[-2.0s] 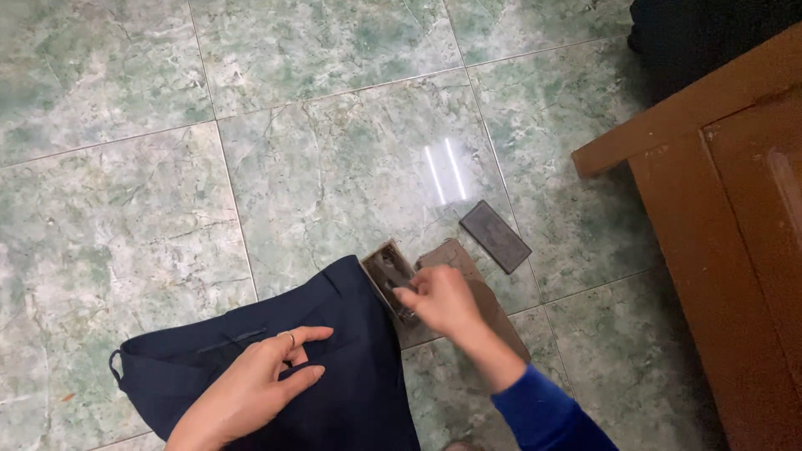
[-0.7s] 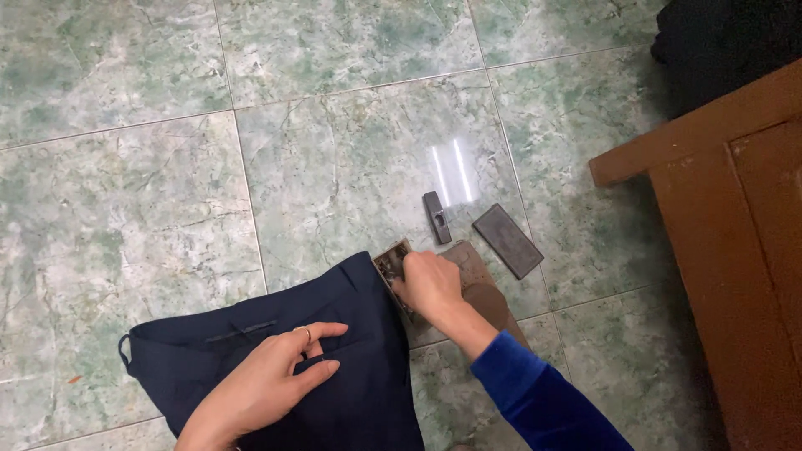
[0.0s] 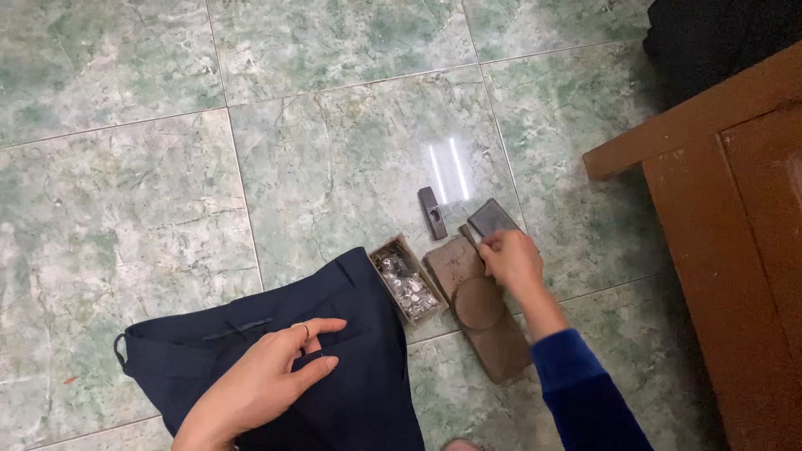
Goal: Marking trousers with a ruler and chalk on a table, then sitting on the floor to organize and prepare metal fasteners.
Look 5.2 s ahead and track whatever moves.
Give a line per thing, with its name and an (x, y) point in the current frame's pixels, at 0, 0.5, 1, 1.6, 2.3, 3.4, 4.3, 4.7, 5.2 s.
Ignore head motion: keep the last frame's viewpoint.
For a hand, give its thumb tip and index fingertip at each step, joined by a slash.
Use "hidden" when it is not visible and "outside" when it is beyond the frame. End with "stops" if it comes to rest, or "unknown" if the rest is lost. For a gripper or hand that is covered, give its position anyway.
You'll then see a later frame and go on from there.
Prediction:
clear bag of metal fasteners: (412, 293) (412, 293) (412, 293) (412, 293) hidden (402, 296) (520, 294) stops
right hand: (485, 248)/(485, 249) (398, 269)/(404, 272) (408, 264)/(417, 258) (488, 239)/(492, 239) (418, 271)/(421, 256) (409, 291)/(406, 290) (499, 261)/(501, 241) (447, 277)/(454, 277) (418, 298)/(422, 298)

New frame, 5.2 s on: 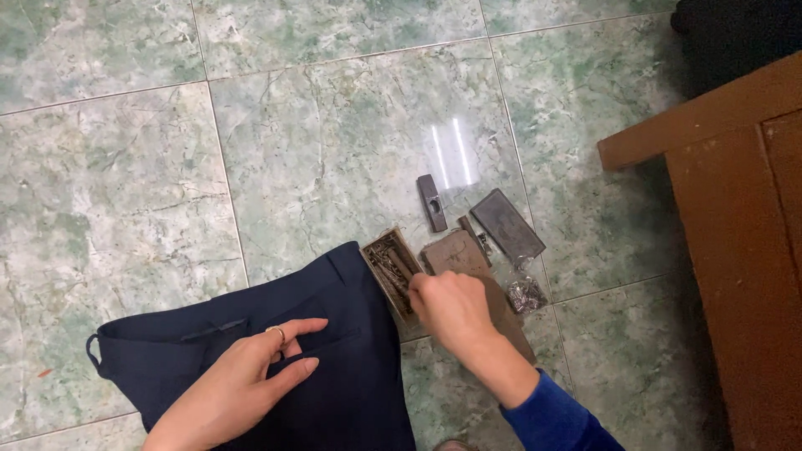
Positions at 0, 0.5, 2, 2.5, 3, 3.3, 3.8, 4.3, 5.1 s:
right hand: (419, 295)/(423, 295) (455, 264)/(458, 264) (391, 269)/(380, 261) (390, 272)/(389, 274) (430, 270)/(437, 289) (410, 305)/(419, 308) (419, 277)/(402, 256) (418, 293)/(411, 288) (440, 288)/(440, 289)

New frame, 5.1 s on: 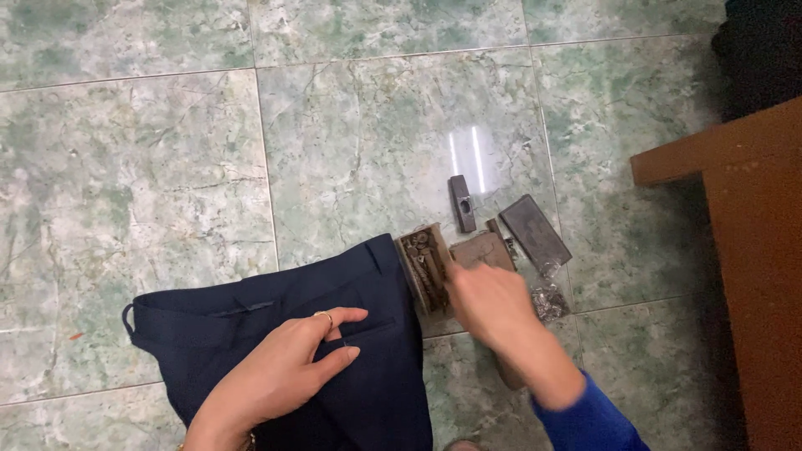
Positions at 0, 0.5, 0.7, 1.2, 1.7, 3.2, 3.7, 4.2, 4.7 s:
navy trousers: (315, 345) (315, 345) (315, 345) (315, 345) (315, 345) (341, 363) (352, 361) (369, 380) (342, 377)
brown rectangular board: (485, 257) (485, 257) (485, 257) (485, 257) (485, 257) (485, 257) (523, 308) (539, 339) (539, 339)
round brown disc: (507, 299) (507, 299) (507, 299) (507, 299) (507, 299) (507, 299) (496, 292) (485, 302) (473, 312)
left hand: (348, 356)/(362, 320) (349, 356)/(363, 319) (349, 355)/(363, 318) (348, 353)/(363, 319) (348, 352)/(360, 316) outside (396, 422)/(373, 427) (400, 439)/(402, 420) (427, 374)/(431, 357)
right hand: (467, 287)/(467, 288) (472, 319)/(481, 321) (453, 308)/(458, 311) (449, 290)/(456, 296) (447, 271)/(439, 268) (536, 296)/(528, 281) (492, 341)/(538, 300) (476, 363)/(461, 335) (444, 374)/(429, 391)

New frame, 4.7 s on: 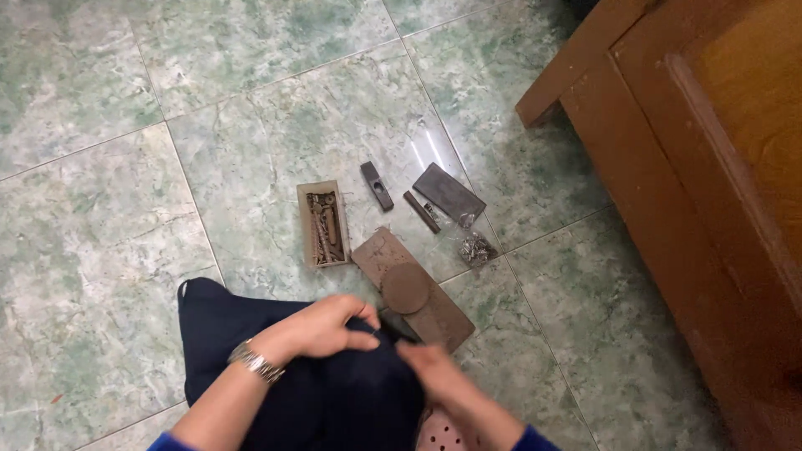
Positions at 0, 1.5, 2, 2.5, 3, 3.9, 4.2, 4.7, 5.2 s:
navy trousers: (301, 376) (312, 365) (313, 362) (309, 356) stops
small thin metal chisel: hidden hidden hidden hidden hidden (434, 302) (444, 299) (406, 299) (406, 300)
left hand: (366, 345)/(370, 331) (402, 300)/(370, 296) (397, 300)/(382, 274) (399, 343)/(406, 300) (396, 341)/(403, 297) (396, 343)/(403, 296) (395, 342)/(403, 295) (397, 337)/(403, 296) (399, 336)/(401, 297)
right hand: (402, 351)/(393, 371) (421, 313)/(431, 325) (419, 302)/(432, 323) (416, 306)/(433, 323) (465, 302)/(451, 299) (447, 313)/(443, 304) (445, 306)/(445, 302) (415, 331)/(409, 312) (412, 336)/(402, 314)

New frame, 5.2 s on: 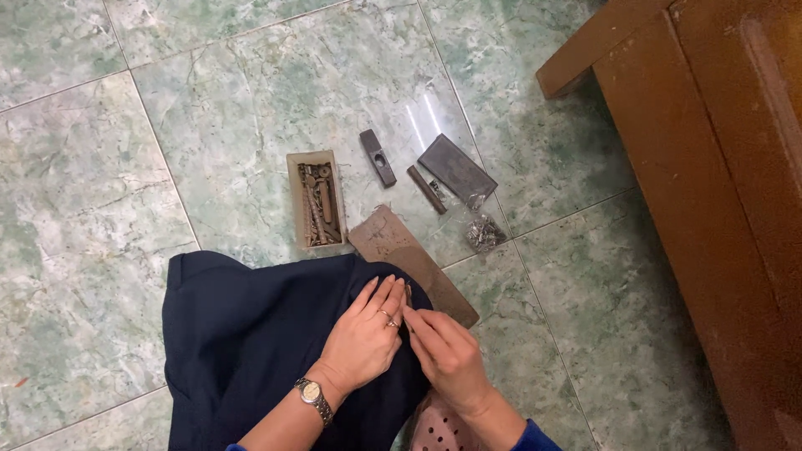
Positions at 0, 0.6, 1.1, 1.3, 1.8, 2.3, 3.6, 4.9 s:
dark metal hammer head: (377, 158) (377, 158) (377, 158) (377, 158) (377, 158) (377, 158) (377, 158) (384, 180)
left hand: (398, 329)/(402, 288) (400, 330)/(401, 291) (401, 329)/(402, 291) (401, 328)/(401, 291) (402, 326)/(403, 292) (402, 328)/(403, 295) (404, 308)/(412, 300) (406, 300)/(415, 294)
right hand: (413, 333)/(404, 310) (412, 329)/(405, 306) (411, 329)/(404, 306) (414, 327)/(405, 306) (412, 323)/(403, 302) (413, 321)/(405, 301) (418, 303)/(411, 277) (385, 174)/(380, 160)

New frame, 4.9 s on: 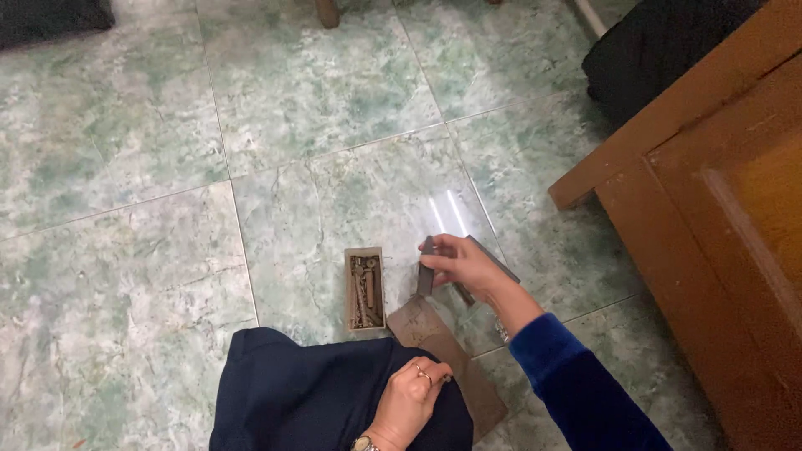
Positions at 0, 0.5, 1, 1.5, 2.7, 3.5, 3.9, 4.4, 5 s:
dark metal hammer head: (426, 267) (418, 269) (395, 338) (410, 396) (468, 352) (470, 359) (470, 371) (465, 382) (463, 388)
small thin metal chisel: (447, 378) (450, 379) hidden hidden hidden (443, 357) (447, 360) hidden hidden
left hand: (441, 380)/(450, 374) (443, 381)/(453, 378) (442, 379)/(449, 372) (437, 396)/(449, 388) (441, 370)/(450, 362) (438, 364)/(445, 355) (439, 364)/(448, 358) (438, 370)/(451, 360) (438, 378)/(452, 367)
right hand: (425, 261)/(420, 249) (412, 252)/(399, 245) (395, 345)/(374, 323) (416, 397)/(395, 388) (454, 362)/(444, 334) (457, 369)/(457, 342) (466, 385)/(461, 351) (459, 397)/(456, 363) (458, 402)/(453, 367)

